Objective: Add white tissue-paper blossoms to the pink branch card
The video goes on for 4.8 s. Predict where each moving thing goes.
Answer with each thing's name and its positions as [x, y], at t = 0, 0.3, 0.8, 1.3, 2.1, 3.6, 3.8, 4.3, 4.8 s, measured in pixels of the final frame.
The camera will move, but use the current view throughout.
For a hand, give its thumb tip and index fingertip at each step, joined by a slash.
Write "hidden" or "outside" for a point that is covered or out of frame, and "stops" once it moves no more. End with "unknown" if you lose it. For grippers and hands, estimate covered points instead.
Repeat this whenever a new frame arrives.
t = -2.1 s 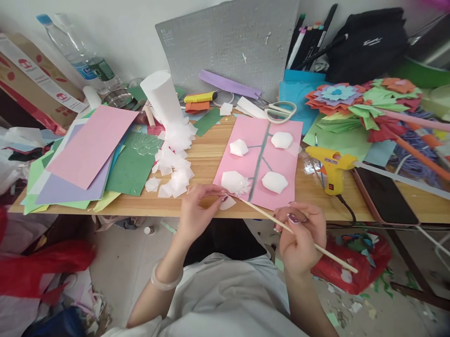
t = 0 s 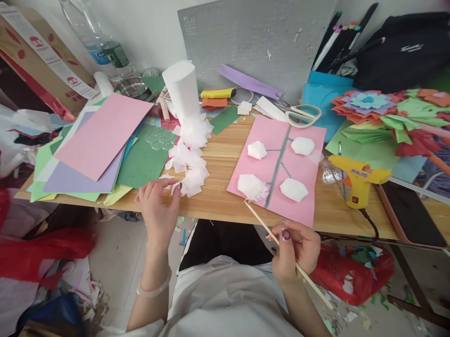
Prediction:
wooden stick: [288, 254] [285, 257] [276, 251] [296, 255] [280, 252] [280, 264] [280, 264] [277, 259] [277, 254]
white tissue square: hidden hidden [196, 190] [247, 204] [249, 197] hidden hidden hidden hidden
left hand: [179, 186]/[179, 183] [187, 181]/[187, 182] [195, 188]/[191, 188] [236, 198]/[234, 197] [221, 194]/[235, 192] [182, 175]/[182, 178] [181, 174]/[182, 177] [188, 177]/[187, 179] [182, 176]/[186, 174]
right hand: [284, 233]/[287, 225] [279, 234]/[282, 227] [269, 228]/[274, 219] [288, 233]/[297, 225] [272, 231]/[281, 219] [273, 238]/[275, 233] [274, 238]/[275, 233] [270, 237]/[276, 229] [268, 234]/[275, 225]

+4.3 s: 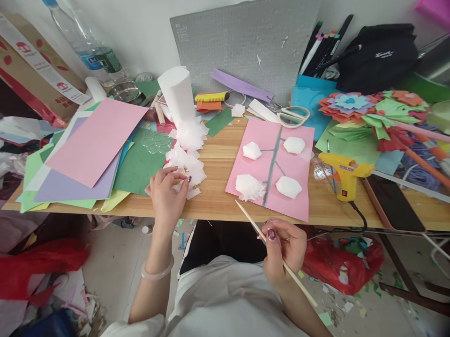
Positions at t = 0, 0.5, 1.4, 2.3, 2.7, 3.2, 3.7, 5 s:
wooden stick: [276, 253] [276, 248] [280, 250] [280, 249] [269, 245] [273, 247] [278, 249] [255, 248]
white tissue square: hidden hidden hidden hidden hidden hidden [233, 202] [246, 198]
left hand: [186, 179]/[185, 181] [181, 178]/[184, 176] [190, 159]/[190, 160] [188, 169]/[189, 171] [188, 170]/[189, 172] [192, 170]/[194, 174] [230, 195]/[231, 196] [223, 204]/[236, 199]
right hand: [269, 233]/[274, 225] [267, 230]/[273, 221] [271, 231]/[277, 221] [270, 230]/[276, 221] [261, 228]/[267, 218] [263, 228]/[270, 219] [269, 231]/[276, 221] [259, 228]/[255, 216]

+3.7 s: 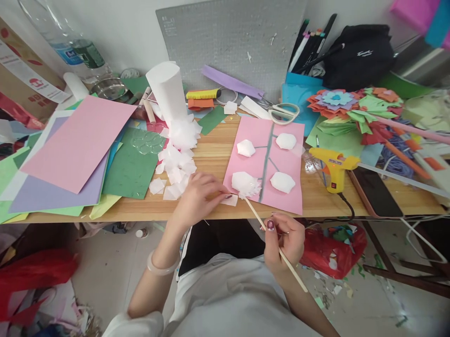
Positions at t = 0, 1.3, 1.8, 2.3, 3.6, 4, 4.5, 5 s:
wooden stick: [276, 243] [254, 245] [240, 240] [290, 259] [296, 194] [317, 208] [316, 226] [314, 253]
pink branch card: [266, 163] [266, 163] [266, 163] [266, 163] [253, 162] [247, 143] stops
white tissue square: [230, 200] [243, 195] hidden hidden hidden hidden hidden hidden
left hand: [227, 193]/[228, 195] [220, 203]/[232, 197] [221, 203]/[232, 197] [191, 183]/[198, 181] [222, 175]/[221, 176] [225, 163]/[223, 167] [177, 190]/[175, 183] [190, 194]/[192, 194]
right hand: [266, 226]/[273, 216] [257, 225]/[253, 213] [246, 225]/[235, 221] [316, 275]/[260, 228] [273, 201]/[287, 185] [317, 205]/[301, 192] unknown

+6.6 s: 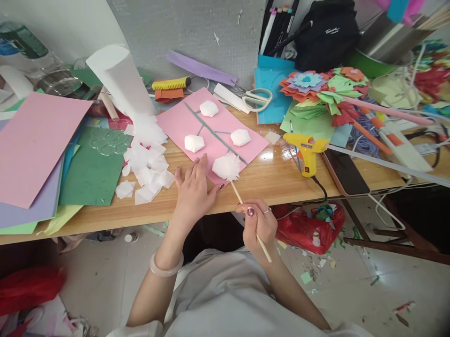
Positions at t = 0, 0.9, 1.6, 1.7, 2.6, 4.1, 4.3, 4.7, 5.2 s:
wooden stick: [251, 221] [265, 217] [293, 241] [293, 244] [272, 241] [265, 214] [273, 215] [281, 200] [276, 223]
pink branch card: [212, 138] [213, 138] [216, 138] [216, 138] [216, 138] [202, 133] [204, 134] [215, 142] [221, 147]
white tissue square: hidden hidden [169, 182] [169, 182] [222, 187] [235, 170] hidden hidden hidden
left hand: [216, 183]/[208, 156] [209, 182]/[216, 174] [160, 174]/[162, 172] [160, 172]/[163, 173] [216, 181]/[219, 182] [216, 173]/[210, 156] [216, 172]/[210, 155] [210, 176]/[211, 162] [201, 186]/[206, 160]
right hand: [250, 210]/[237, 213] [268, 205]/[249, 210] [295, 226]/[270, 233] [299, 230]/[271, 236] [273, 225]/[251, 232] [269, 205]/[251, 208] [281, 205]/[260, 209] [277, 187]/[266, 190] [271, 203]/[257, 224]

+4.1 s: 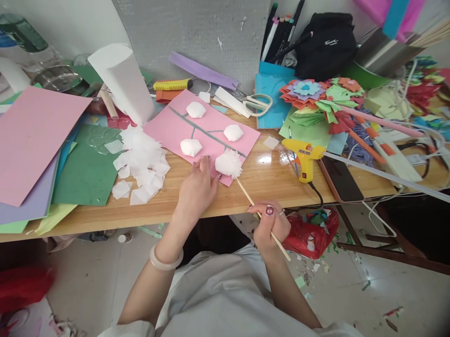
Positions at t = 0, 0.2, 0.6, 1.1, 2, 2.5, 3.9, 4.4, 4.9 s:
wooden stick: [262, 218] [271, 219] [279, 205] [274, 228] [262, 204] [267, 204] [275, 201] [266, 202] [259, 199]
pink branch card: [202, 136] [203, 136] [214, 145] [220, 150] [221, 155] stops
white tissue square: hidden hidden hidden hidden hidden [174, 179] [188, 191] [167, 175] [198, 187]
left hand: [215, 175]/[209, 159] [214, 175]/[209, 157] [209, 179]/[210, 164] [199, 188]/[206, 162] [157, 180]/[153, 172] [168, 174]/[169, 178] [173, 203]/[185, 201] [159, 179]/[161, 183] [195, 186]/[201, 182]
right hand: [267, 210]/[249, 212] [279, 210]/[257, 213] [275, 192]/[264, 195] [269, 208]/[254, 229] [265, 200]/[249, 201] [269, 191]/[252, 203] [280, 188]/[263, 201] [267, 185]/[248, 201] [263, 181]/[246, 202]

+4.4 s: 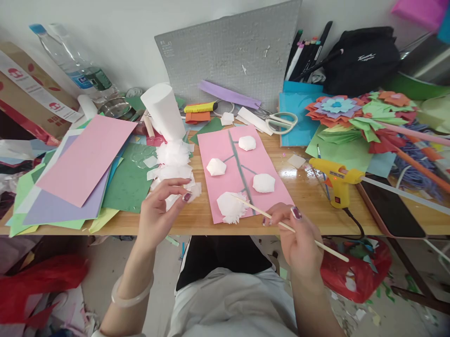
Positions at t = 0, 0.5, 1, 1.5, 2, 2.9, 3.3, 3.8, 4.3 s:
wooden stick: [292, 229] [284, 224] [287, 225] [282, 228] [306, 237] [293, 261] [289, 260] [279, 265] [267, 245]
pink branch card: [243, 172] [243, 172] [243, 172] [243, 172] [243, 172] [243, 172] [243, 172] [245, 170] [244, 160]
white tissue square: [194, 192] [221, 205] [226, 203] [228, 206] hidden hidden hidden hidden hidden
left hand: [187, 195]/[188, 198] [219, 204]/[224, 200] [225, 205]/[224, 192] [229, 210]/[230, 189] [232, 207]/[226, 188] [223, 222]/[242, 210] [223, 222]/[241, 212] [210, 219]/[217, 186] [204, 209]/[211, 172]
right hand: [293, 211]/[272, 225] [289, 206]/[270, 226] [298, 209]/[279, 226] [293, 212]/[274, 230] [311, 220]/[288, 236] [283, 243]/[268, 255] [276, 240]/[264, 252] [267, 244]/[257, 251] [261, 230]/[248, 234]

